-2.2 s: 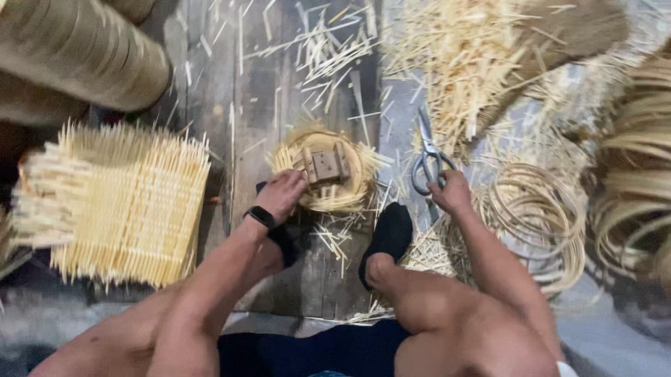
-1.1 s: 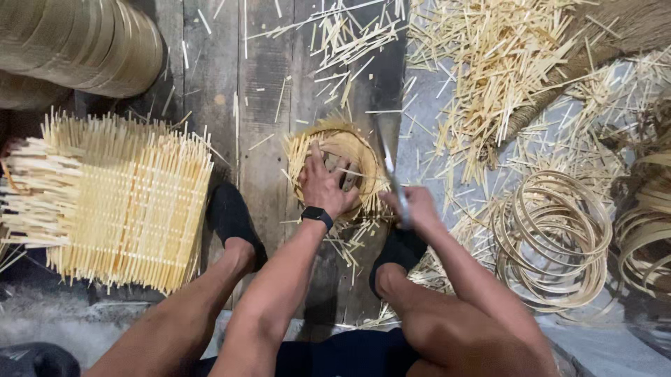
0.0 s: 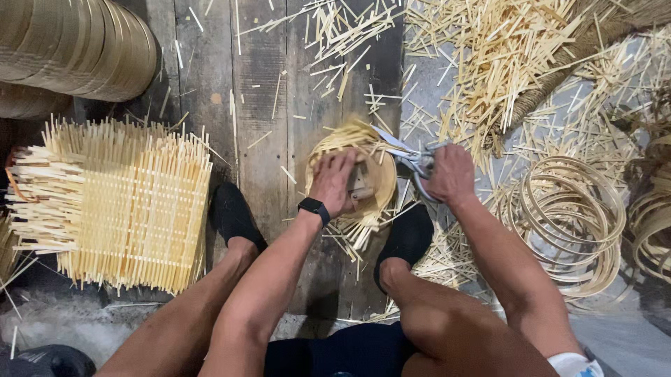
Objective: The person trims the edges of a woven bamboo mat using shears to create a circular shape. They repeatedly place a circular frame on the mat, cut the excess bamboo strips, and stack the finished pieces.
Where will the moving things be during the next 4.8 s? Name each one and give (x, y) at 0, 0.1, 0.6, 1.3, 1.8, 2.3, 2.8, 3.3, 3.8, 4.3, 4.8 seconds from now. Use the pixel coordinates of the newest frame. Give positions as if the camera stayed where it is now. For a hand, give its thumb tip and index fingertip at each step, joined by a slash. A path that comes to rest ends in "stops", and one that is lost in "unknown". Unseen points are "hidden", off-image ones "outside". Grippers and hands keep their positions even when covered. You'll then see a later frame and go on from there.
metal shears: (409, 157) (409, 158) (410, 157) (403, 150) (396, 150) (400, 155) (406, 158) (406, 157) (388, 151) (466, 137) (467, 142)
round wooden mold with handle: (354, 178) (356, 180) (356, 177) (359, 185) (353, 182) (350, 183) (338, 180) (348, 180) (349, 184) (346, 189) (363, 197)
round woven bamboo tray: (352, 178) (354, 180) (354, 178) (357, 185) (352, 182) (349, 183) (337, 180) (348, 180) (349, 184) (346, 187) (363, 194)
left hand: (353, 199)/(355, 144) (360, 200)/(362, 149) (370, 204)/(340, 151) (344, 219)/(368, 163) (375, 195)/(324, 154) (358, 213)/(344, 152) (364, 189)/(316, 150) (351, 211)/(354, 158) (333, 201)/(372, 173) (339, 151)/(321, 138) (363, 153)/(357, 149)
right hand: (420, 173)/(442, 166) (422, 166)/(438, 153) (421, 164)/(440, 156) (419, 166)/(440, 149) (425, 163)/(434, 155) (408, 166)/(434, 158) (414, 167)/(428, 152) (407, 165)/(431, 153) (406, 171)/(424, 155) (457, 165)/(497, 146) (394, 177)/(398, 178)

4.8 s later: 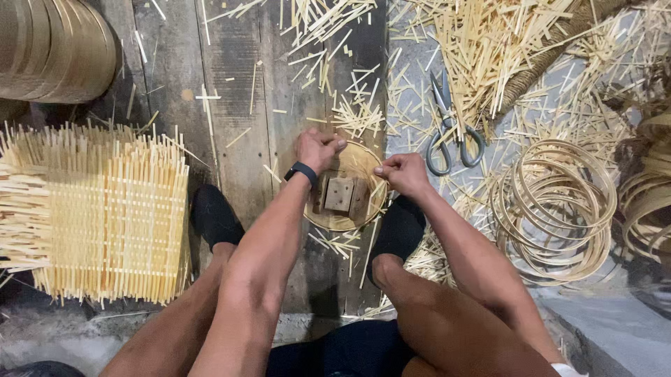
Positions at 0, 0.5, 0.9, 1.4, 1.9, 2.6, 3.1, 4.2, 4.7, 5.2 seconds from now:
round wooden mold with handle: (344, 190) (339, 188) (338, 175) (335, 164) (361, 179) (399, 186) (365, 188) (300, 177) hidden hidden
round woven bamboo tray: (344, 186) (339, 186) (340, 177) (335, 164) (359, 159) (307, 194) hidden hidden hidden hidden
woven bamboo mat: hidden hidden hidden hidden (87, 229) (87, 229) (87, 229) (64, 244) (312, 169) (310, 166)
left hand: (342, 144)/(336, 139) (302, 176)/(299, 174) (292, 170)/(303, 172) (309, 191)/(315, 194) (329, 169)/(332, 151) (263, 202)/(268, 199) (342, 158)/(349, 173) (88, 213)/(87, 209) (336, 247)/(346, 223) (259, 182)/(256, 175)
right hand: (374, 167)/(379, 169) (377, 187)/(384, 181) (384, 186)/(380, 187) (370, 186)/(374, 192) (363, 182)/(370, 163) (423, 192)/(409, 176) (398, 190)/(379, 177) (365, 188)/(355, 189) (361, 179)/(361, 172) (363, 178)/(364, 170)

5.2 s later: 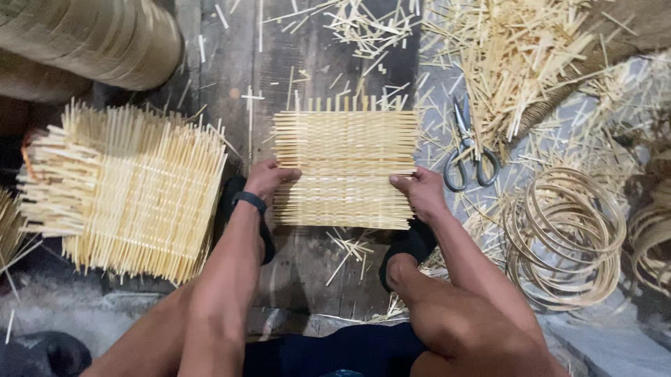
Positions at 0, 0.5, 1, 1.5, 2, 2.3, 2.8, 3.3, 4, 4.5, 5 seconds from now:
woven bamboo mat: (344, 165) (333, 165) (348, 168) (348, 168) (348, 168) (348, 168) (348, 168) (348, 168) (348, 168) (354, 156) (352, 169)
bamboo hoop: hidden hidden (572, 144) (377, 221) (341, 200) (342, 176) (344, 178) (348, 173) (348, 180) (344, 163) (346, 163)
left hand: (297, 173)/(295, 167) (288, 169)/(265, 155) (320, 138)/(322, 144) (304, 142)/(324, 152) (280, 139)/(290, 155) (294, 158)/(294, 150) (303, 169)/(299, 164) (310, 171)/(304, 166) (312, 162)/(306, 160) (342, 120)/(343, 118) (343, 119)/(340, 128)
right hand: (394, 179)/(395, 172) (508, 181)/(529, 174) (575, 203)/(577, 196) (530, 148)/(469, 154) (439, 137)/(418, 159) (401, 166)/(407, 159) (392, 170)/(398, 162) (394, 164)/(400, 157) (382, 170)/(396, 161) (329, 206)/(327, 179) (360, 122)/(363, 128)

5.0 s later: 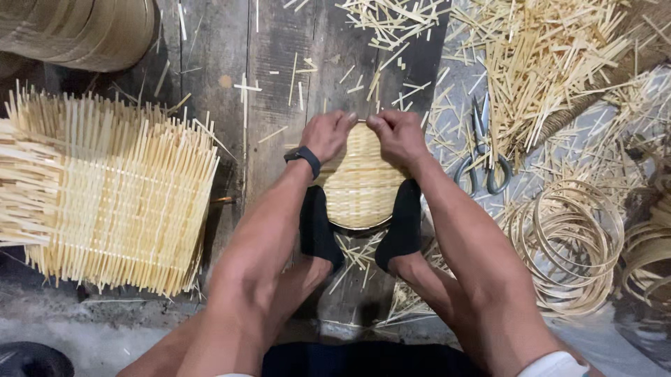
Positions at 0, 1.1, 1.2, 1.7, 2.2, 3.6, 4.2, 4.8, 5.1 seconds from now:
metal shears: (481, 150) (479, 161) (473, 174) (486, 193) (426, 181) (425, 167) stops
round wooden mold with handle: hidden (362, 180) (362, 183) (371, 186) (370, 186) (369, 190) (371, 196) (359, 192) (362, 191)
woven bamboo mat: (360, 176) (363, 180) (362, 183) (369, 185) (369, 186) (367, 190) (369, 196) (358, 190) (361, 190)
bamboo hoop: (360, 175) (361, 183) (362, 184) (369, 185) (369, 186) (367, 190) (369, 196) (358, 190) (361, 190)
left hand: (352, 117)/(345, 126) (342, 217)/(325, 184) (371, 202)/(320, 164) (379, 207)/(346, 147) (378, 207)/(349, 154) (388, 212)/(346, 157) (364, 224)/(380, 164) (382, 213)/(334, 167) (368, 221)/(351, 163)
right hand: (373, 123)/(375, 129) (466, 195)/(490, 179) (464, 198)/(485, 178) (459, 216)/(461, 213) (440, 202)/(459, 187) (436, 179)/(452, 165) (435, 179)/(452, 164) (434, 182)/(448, 164) (429, 180)/(445, 165)

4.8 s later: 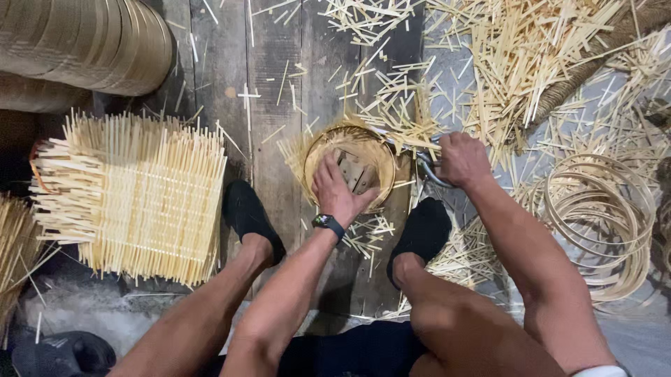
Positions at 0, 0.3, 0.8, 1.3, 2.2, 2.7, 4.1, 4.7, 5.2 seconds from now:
metal shears: (421, 152) (422, 150) (420, 149) (422, 148) (403, 144) (484, 135) stops
round wooden mold with handle: (351, 171) (355, 171) (352, 170) (356, 173) (361, 177) (358, 181) (370, 182) (368, 166) (390, 181)
woven bamboo mat: (350, 170) (354, 170) (352, 170) (356, 173) (360, 177) (358, 180) (371, 181) (368, 166) (381, 170)
bamboo hoop: (350, 170) (354, 170) (352, 170) (356, 173) (360, 177) (358, 180) (371, 181) (368, 166) (381, 170)
left hand: (374, 190)/(326, 149) (363, 199)/(341, 145) (377, 190)/(341, 142) (365, 207)/(370, 152) (380, 201)/(368, 154) (334, 148)/(315, 129) (330, 168)/(325, 168) (347, 199)/(353, 199) (366, 191)/(355, 166)
right hand: (431, 162)/(445, 144) (426, 160)/(443, 145) (431, 159)/(442, 147) (425, 158)/(446, 145) (425, 162)/(441, 144) (472, 161)/(505, 156) (413, 185)/(413, 186) (399, 192)/(398, 196) (392, 179)/(386, 164)

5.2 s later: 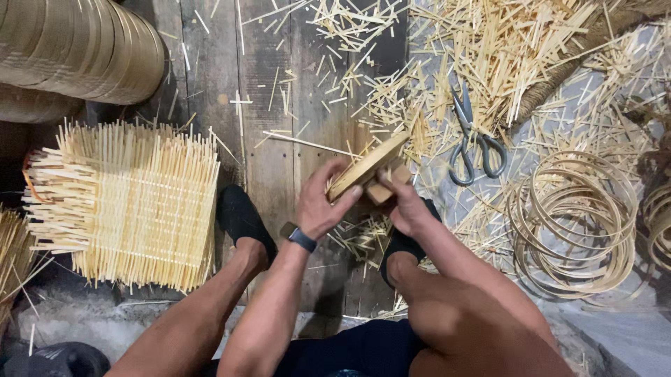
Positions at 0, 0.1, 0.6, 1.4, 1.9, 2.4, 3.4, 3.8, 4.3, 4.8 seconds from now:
round wooden mold with handle: (377, 176) (378, 173) (401, 174) (393, 182) (322, 175) (321, 164) hidden hidden hidden hidden
woven bamboo mat: (368, 165) (371, 156) (308, 171) outside hidden hidden hidden hidden hidden hidden
bamboo hoop: (368, 165) (371, 156) (307, 171) hidden hidden hidden hidden hidden hidden hidden
woven bamboo mat: (141, 205) (141, 205) (141, 205) (141, 205) (141, 205) (136, 200) (335, 159) (335, 161) (334, 157) (326, 150)
left hand: (355, 189)/(344, 165) (359, 176)/(353, 151) (257, 153)/(270, 158) (307, 130)/(314, 139) (276, 173)/(266, 160) (185, 201)/(180, 199) (279, 175)/(268, 165) (280, 178)/(277, 170) (290, 177)/(251, 147) (324, 191)/(335, 154)
right hand: (380, 176)/(374, 163) (375, 177)/(371, 164) (434, 176)/(410, 165) (423, 184)/(408, 171) (369, 179)/(364, 176) (373, 178)/(366, 169) (390, 168)/(388, 161) (392, 170)/(390, 162) (388, 166)/(387, 159) (385, 161)/(388, 159)

